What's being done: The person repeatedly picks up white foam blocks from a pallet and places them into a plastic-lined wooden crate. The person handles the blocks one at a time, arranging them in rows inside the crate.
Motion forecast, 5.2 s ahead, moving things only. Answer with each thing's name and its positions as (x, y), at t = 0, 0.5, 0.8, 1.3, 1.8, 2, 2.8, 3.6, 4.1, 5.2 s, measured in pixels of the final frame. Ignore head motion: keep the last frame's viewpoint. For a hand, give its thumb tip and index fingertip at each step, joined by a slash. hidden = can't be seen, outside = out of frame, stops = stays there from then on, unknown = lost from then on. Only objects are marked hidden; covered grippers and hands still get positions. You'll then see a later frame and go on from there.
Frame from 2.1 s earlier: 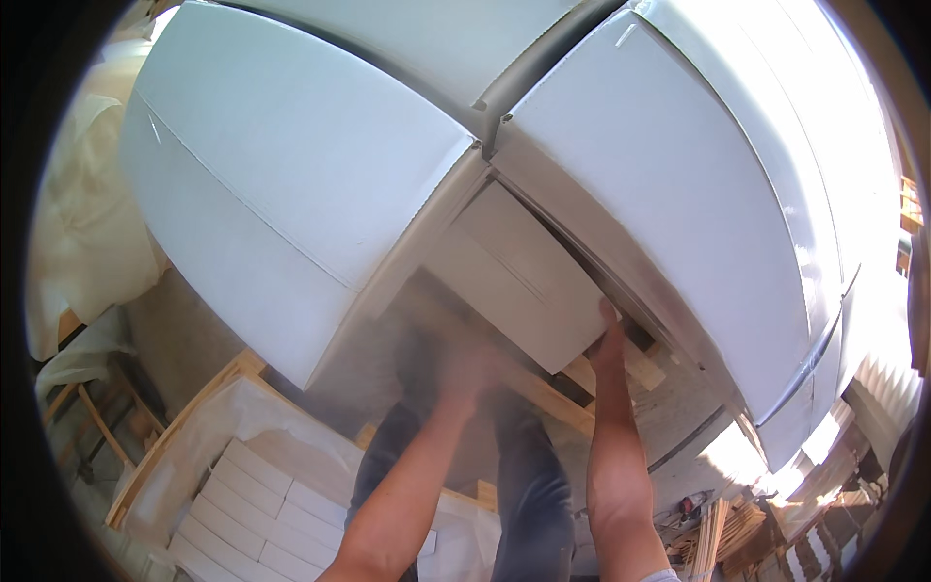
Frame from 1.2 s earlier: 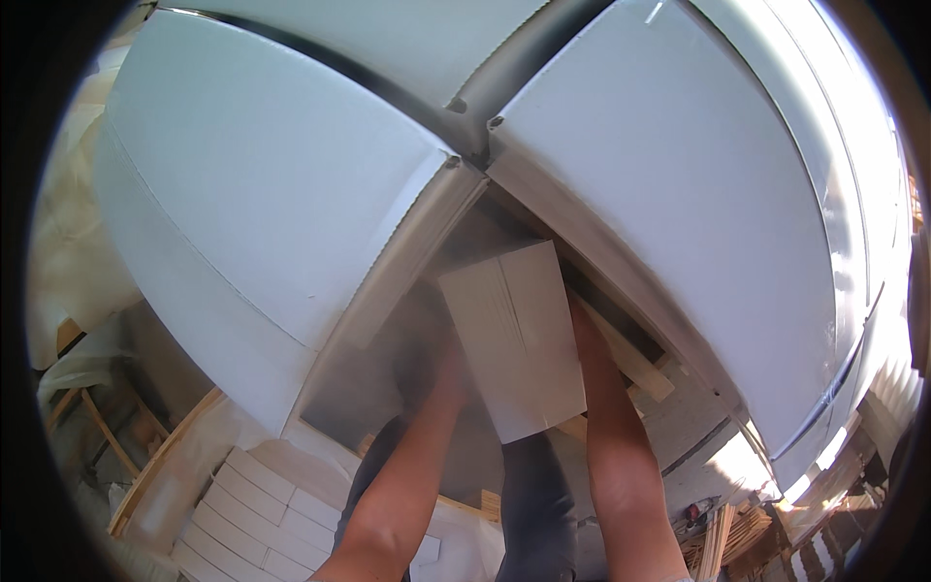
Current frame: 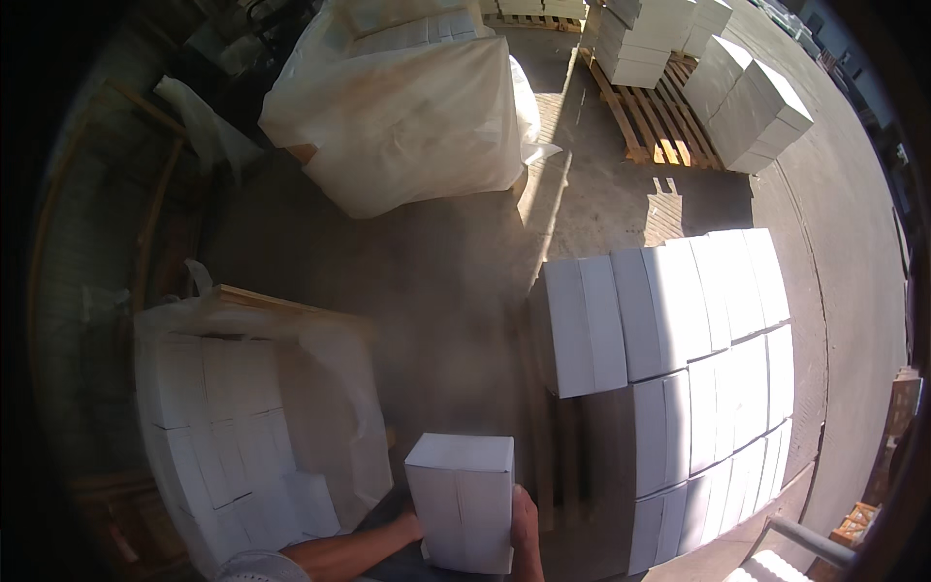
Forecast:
white rectangular block: (463, 499) (419, 551) (385, 556) (300, 559) (299, 547) (292, 545) (296, 499) (310, 453) (298, 457) (296, 447)
left hand: (442, 489)/(457, 489) (397, 542)/(412, 533) (379, 553)/(384, 542) (322, 562)/(324, 544) (343, 531)/(342, 522) (336, 548)/(324, 529) (340, 498)/(331, 483) (343, 420)/(347, 419) (327, 441)/(323, 430) (312, 462)/(319, 459)
right hand: (517, 489)/(504, 492) (455, 518)/(458, 517) (391, 525)/(404, 523) (294, 546)/(297, 524) (291, 538)/(289, 517) (291, 531)/(287, 511) (296, 480)/(289, 465) (297, 453)/(293, 447) (294, 448)/(289, 443) (292, 392)/(304, 393)

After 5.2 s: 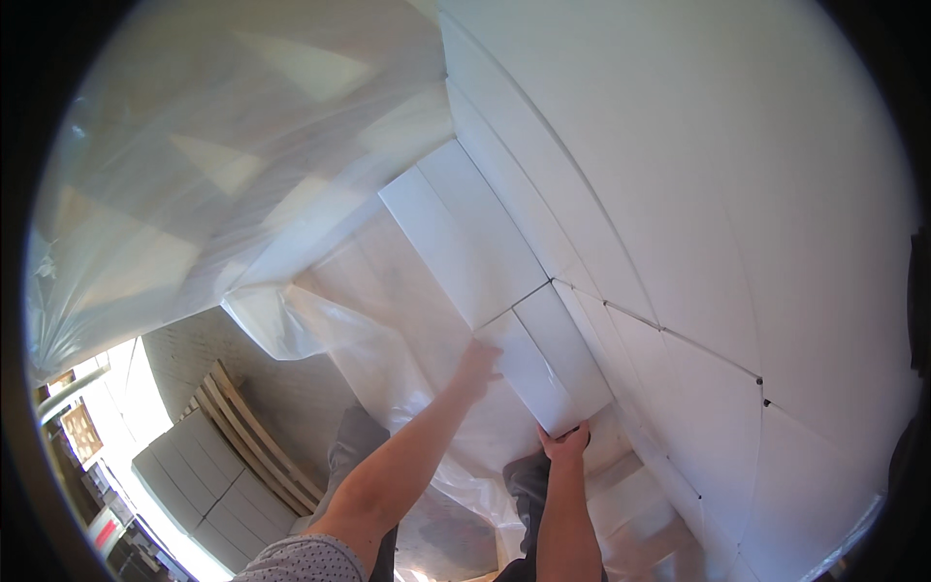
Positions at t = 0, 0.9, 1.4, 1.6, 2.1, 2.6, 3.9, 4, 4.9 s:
left hand: (498, 351)/(496, 342) (288, 452)/(299, 441) (222, 418)/(234, 420) (209, 393)/(221, 389) (197, 404)/(205, 402) (212, 456)/(223, 441) (77, 272)/(71, 212) (80, 274)/(78, 220) (76, 276)/(80, 247)
right hand: (584, 416)/(568, 408) (445, 518)/(441, 510) outside/(526, 578) outside outside/(417, 581) outside outside/(270, 581) outside outside

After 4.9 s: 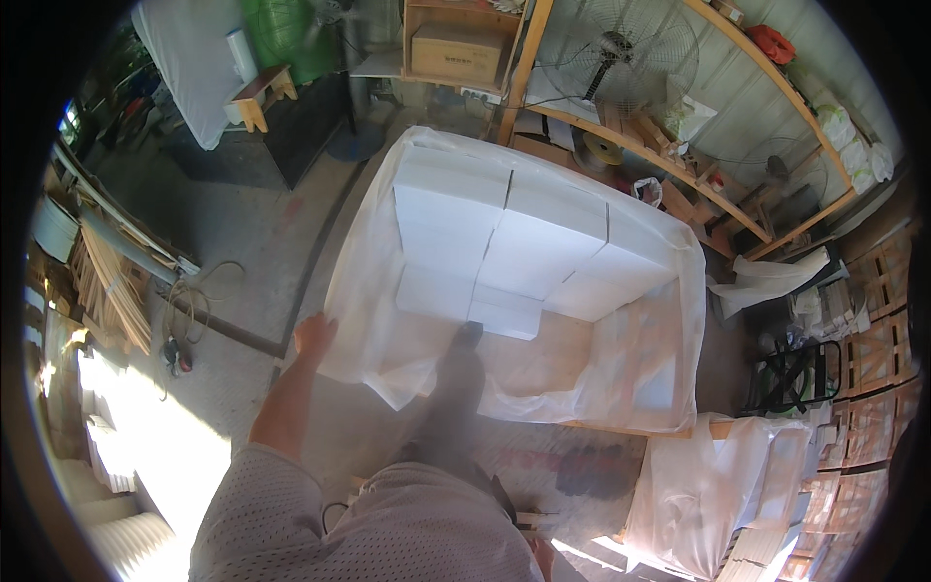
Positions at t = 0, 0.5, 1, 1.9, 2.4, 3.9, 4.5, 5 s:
left hand: (336, 322)/(321, 323) (335, 323)/(323, 323) (334, 322)/(321, 324) (328, 315)/(315, 312) (418, 313)/(416, 297) (599, 528)/(593, 521) (570, 569)/(562, 563) (572, 572)/(565, 569)
right hand: (538, 539)/(531, 540) (539, 527)/(530, 529) (531, 528)/(523, 530) (464, 536)/(456, 534) (406, 539)/(399, 535) (484, 581)/(483, 576) outside outside

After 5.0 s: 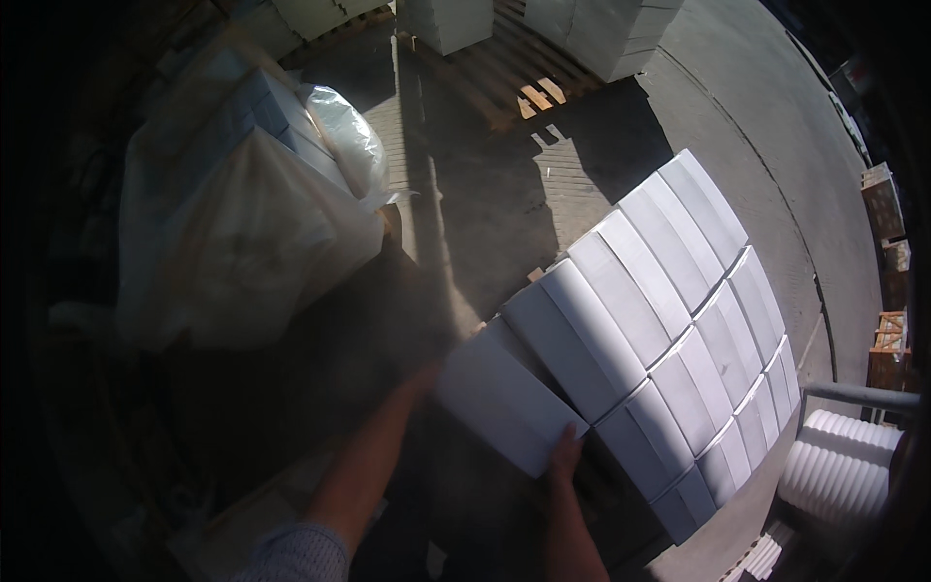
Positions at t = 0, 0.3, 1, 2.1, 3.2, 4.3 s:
white rectangular block: (506, 404) (498, 419) (489, 420) (394, 511) outside (321, 581)
left hand: (454, 362)/(460, 371) (440, 405)/(450, 410) (472, 428)/(492, 415) (389, 504)/(406, 488) outside/(352, 581) outside/(340, 575)
right hand: (572, 422)/(572, 425) (564, 429)/(573, 432) (518, 384)/(524, 383) (402, 484)/(418, 464) outside/(319, 553) (316, 573)/(308, 558)

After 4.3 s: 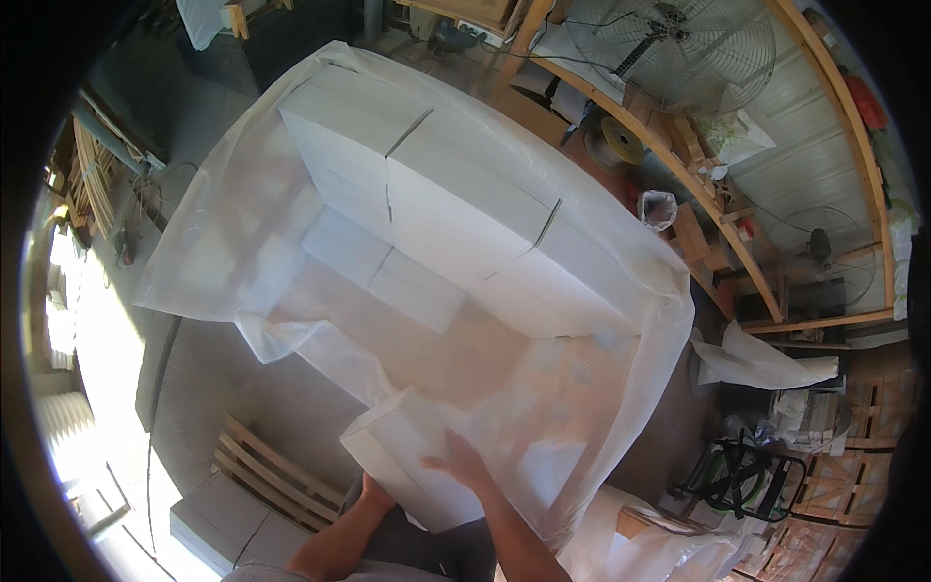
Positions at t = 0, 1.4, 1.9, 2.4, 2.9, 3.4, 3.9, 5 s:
white rectangular block: (415, 460) (472, 359) (475, 357) (480, 350) (489, 336) stops
left hand: (375, 449)/(398, 440) (472, 391)/(464, 378) (474, 388)/(469, 376) (480, 375)/(473, 368) (454, 345)/(463, 343) (455, 345)/(462, 347) (383, 418)/(384, 422) (354, 422)/(352, 428)
right hand: (425, 461)/(445, 430) (487, 360)/(494, 333) (489, 360)/(496, 332) (489, 348)/(494, 325) (502, 380)/(503, 383) (502, 381)/(500, 381) (455, 423)/(453, 422) (484, 519)/(481, 515)

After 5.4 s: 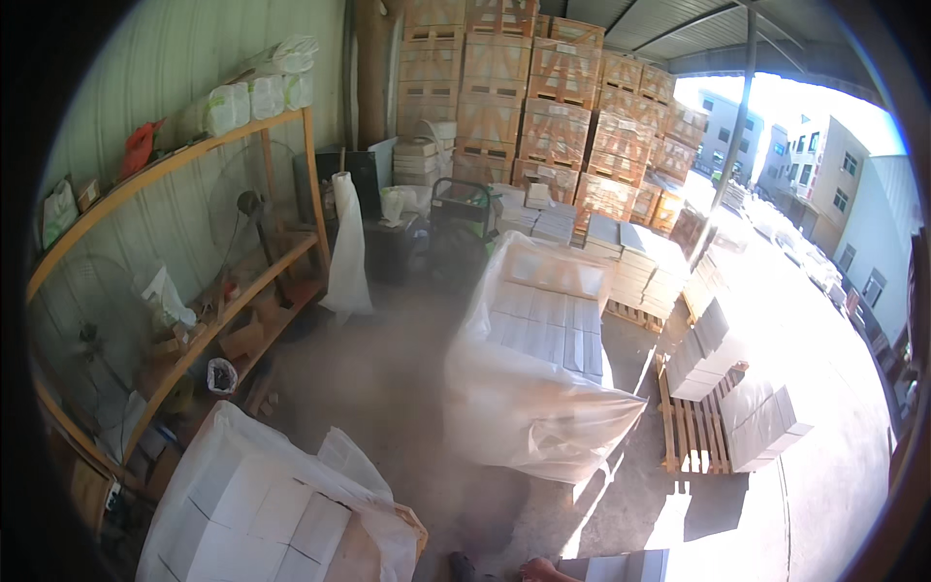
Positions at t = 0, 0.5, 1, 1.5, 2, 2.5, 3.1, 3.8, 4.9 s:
left hand: outside outside outside outside (512, 565)/(509, 565) (582, 553)/(574, 561) (594, 560)/(586, 564) outside outside
right hand: (520, 578)/(519, 573) outside outside outside outside outside outside outside outside

